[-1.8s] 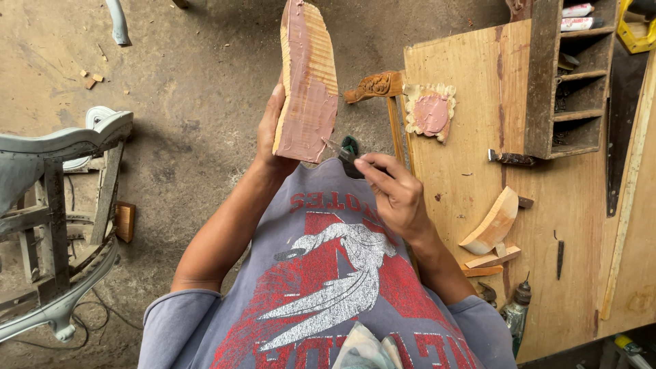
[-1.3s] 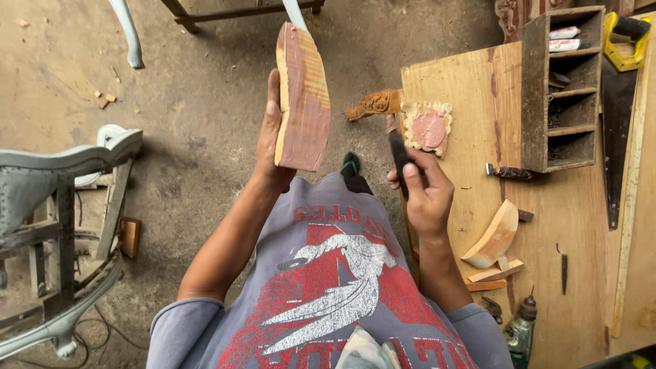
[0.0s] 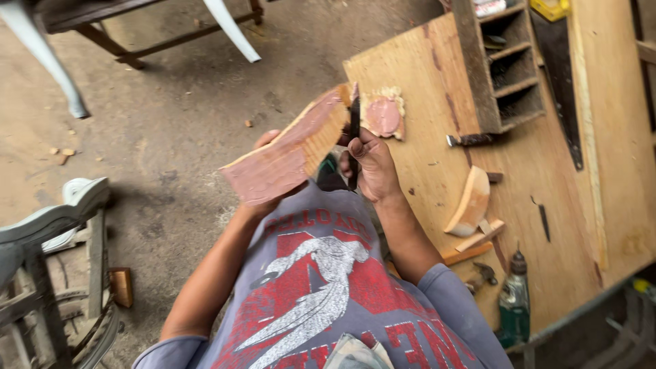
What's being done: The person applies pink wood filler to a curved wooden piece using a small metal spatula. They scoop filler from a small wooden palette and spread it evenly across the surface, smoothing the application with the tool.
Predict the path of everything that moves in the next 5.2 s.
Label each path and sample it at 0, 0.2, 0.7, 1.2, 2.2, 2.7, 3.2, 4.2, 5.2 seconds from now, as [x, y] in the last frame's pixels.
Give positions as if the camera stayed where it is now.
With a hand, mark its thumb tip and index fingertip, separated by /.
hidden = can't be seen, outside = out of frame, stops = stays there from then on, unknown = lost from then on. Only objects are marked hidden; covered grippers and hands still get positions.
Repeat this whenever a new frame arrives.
curved wooden piece coated with pink filler: [292, 149] [273, 147] [311, 132] [320, 74] [340, 100] [314, 102] [280, 154] [274, 175] [280, 173]
small metal spatula: [355, 125] [392, 138] [394, 148] [391, 149] [390, 152] [406, 140] [373, 150] [370, 168] [358, 165]
left hand: [305, 180]/[275, 132] [294, 176]/[263, 129] [323, 158]/[314, 127] [331, 95]/[318, 78] [349, 118]/[339, 99] [320, 125]/[317, 99] [285, 190]/[276, 132] [277, 211]/[270, 152] [290, 206]/[273, 151]
right hand: [354, 141]/[348, 136] [390, 148]/[394, 136] [395, 160]/[398, 149] [394, 162]/[396, 151] [391, 159]/[394, 148] [409, 152]/[411, 142] [380, 158]/[381, 148] [390, 179]/[382, 170] [380, 181]/[369, 168]

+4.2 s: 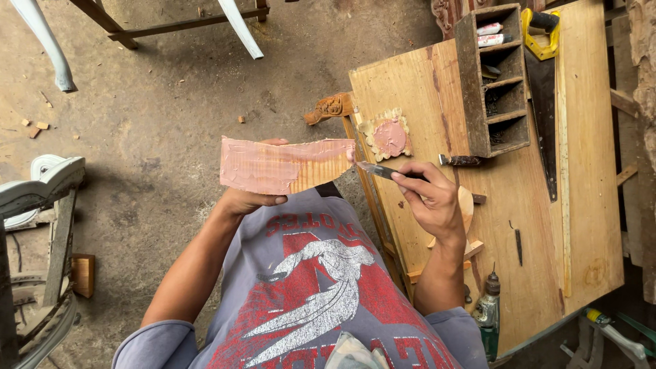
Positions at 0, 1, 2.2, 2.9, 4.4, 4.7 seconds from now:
curved wooden piece coated with pink filler: [285, 166] [292, 165] [298, 165] [294, 154] [300, 144] [299, 154]
small metal spatula: [383, 171] [373, 166] [370, 165] [364, 168] [380, 130] [372, 124]
left hand: [285, 202]/[283, 143] [298, 199]/[287, 142] [311, 198]/[292, 140] [312, 183]/[284, 130] [285, 136]/[313, 137] [291, 156]/[309, 135]
right hand: [401, 184]/[396, 174] [392, 185]/[385, 171] [385, 182]/[379, 168] [379, 185]/[373, 171] [392, 153]/[390, 138] [385, 145]/[383, 129]

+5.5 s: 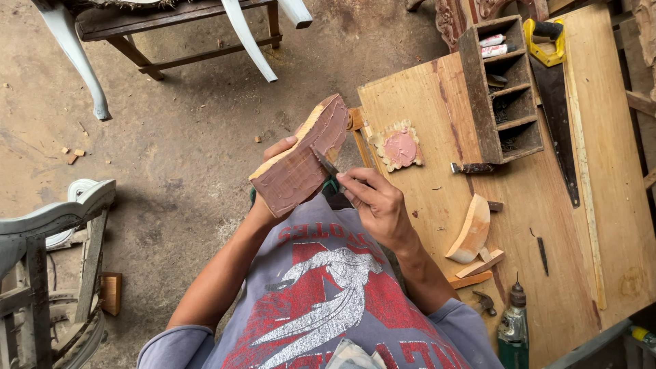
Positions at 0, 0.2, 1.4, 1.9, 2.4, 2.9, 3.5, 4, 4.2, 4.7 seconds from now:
curved wooden piece coated with pink filler: [302, 160] [299, 164] [293, 154] [290, 154] [290, 153] [293, 156] [294, 155] [298, 158] [298, 157] [300, 162]
small metal spatula: [330, 168] [367, 167] [350, 154] [363, 151] [336, 162] [355, 155] [340, 191] [343, 166] [331, 180] [364, 143]
left hand: [311, 183]/[289, 144] [318, 189]/[289, 141] [316, 181]/[280, 134] [312, 182]/[276, 134] [313, 179]/[275, 133] [314, 181]/[282, 136] [315, 180]/[280, 137] [316, 185]/[285, 142] [317, 183]/[284, 141] [283, 151]/[311, 151]
right hand: [351, 191]/[342, 176] [373, 178]/[364, 166] [358, 178]/[355, 163] [375, 171]/[369, 157] [351, 187]/[345, 172] [373, 179]/[366, 162] [361, 202]/[351, 187] [364, 186]/[353, 171] [356, 203]/[343, 186] [373, 162]/[370, 148]

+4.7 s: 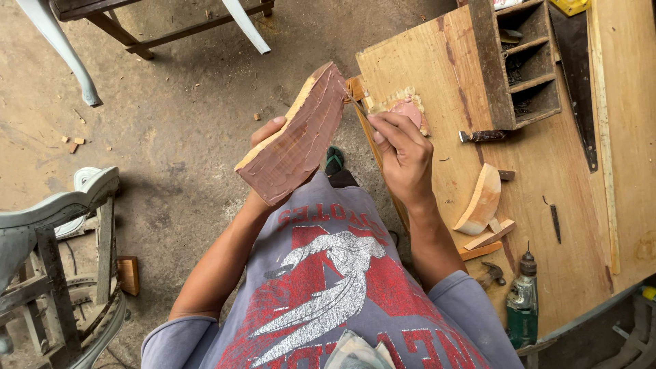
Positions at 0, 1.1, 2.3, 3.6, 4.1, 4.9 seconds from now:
curved wooden piece coated with pink filler: [297, 137] [292, 145] [305, 159] [292, 145] [293, 137] [282, 123]
small metal spatula: [364, 113] [344, 107] [372, 96] [340, 129] [302, 163] [313, 159]
left hand: [277, 127]/[309, 124] [269, 136]/[302, 135] [287, 142]/[318, 151] [292, 156]/[292, 133] [312, 169]/[277, 127] [304, 147]/[278, 115]
right hand: [375, 134]/[371, 118] [364, 133]/[354, 117] [391, 124]/[377, 103] [354, 151]/[345, 137] [322, 186]/[311, 168] [325, 185]/[321, 167]

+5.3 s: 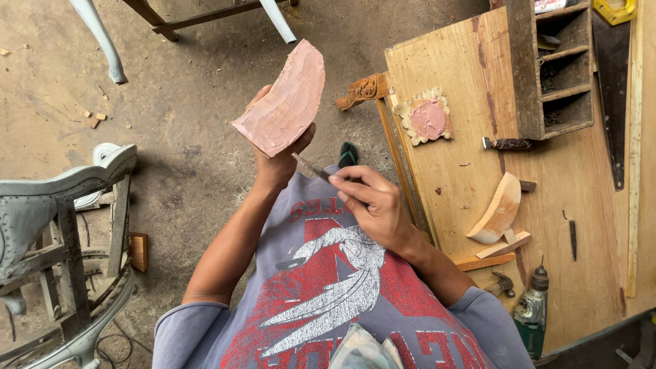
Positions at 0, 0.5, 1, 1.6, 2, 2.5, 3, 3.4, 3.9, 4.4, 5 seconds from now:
curved wooden piece coated with pink filler: [286, 103] [294, 114] [296, 118] [306, 123] [296, 124] [296, 127] [294, 135] [294, 144] [293, 140] [312, 146] [320, 146]
small metal spatula: [322, 175] [356, 131] [343, 134] [372, 128] [388, 137] [386, 129] [379, 148] [393, 129] [398, 141] [368, 133] [347, 143]
left hand: [304, 125]/[276, 91] [316, 142]/[282, 100] [319, 148]/[292, 107] [326, 158]/[300, 106] [319, 158]/[292, 108] [315, 164]/[298, 114] [316, 167]/[283, 115] [314, 177]/[284, 120] [311, 168]/[280, 121] [331, 172]/[302, 124] [328, 173]/[317, 127]
right hand: [340, 191]/[332, 174] [367, 152]/[360, 137] [351, 162]/[347, 145] [381, 142]/[379, 138] [390, 157]/[393, 146] [392, 148]/[393, 135] [395, 165]/[392, 151] [414, 147]/[405, 131] [405, 157]/[403, 146] [384, 153]/[381, 138] [365, 161]/[358, 146]

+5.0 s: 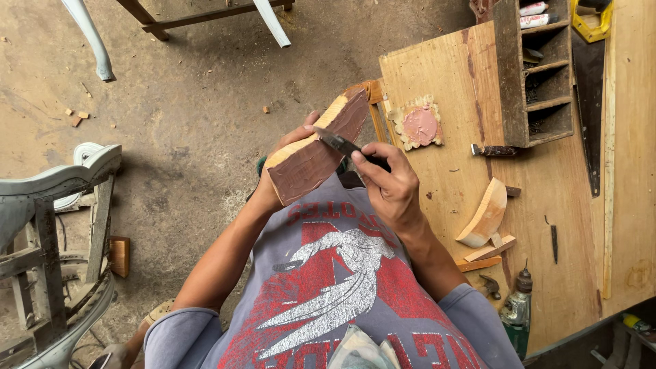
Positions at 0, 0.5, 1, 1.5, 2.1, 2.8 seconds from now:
curved wooden piece coated with pink filler: [316, 150] [303, 134] [273, 122] [281, 131] [260, 205] [299, 201]
small metal spatula: [345, 148] [345, 170] [430, 164] [408, 162] [390, 194] [390, 194]
left hand: [322, 177]/[313, 131] [318, 163]/[286, 115] [296, 146]/[265, 106] [305, 156]/[269, 114] [276, 243]/[253, 196] [305, 229]/[292, 188]
right hand: [361, 166]/[355, 151] [361, 178]/[358, 168] [436, 176]/[437, 170] [410, 155]/[415, 155] [310, 206]/[293, 184] [344, 215]/[309, 170]

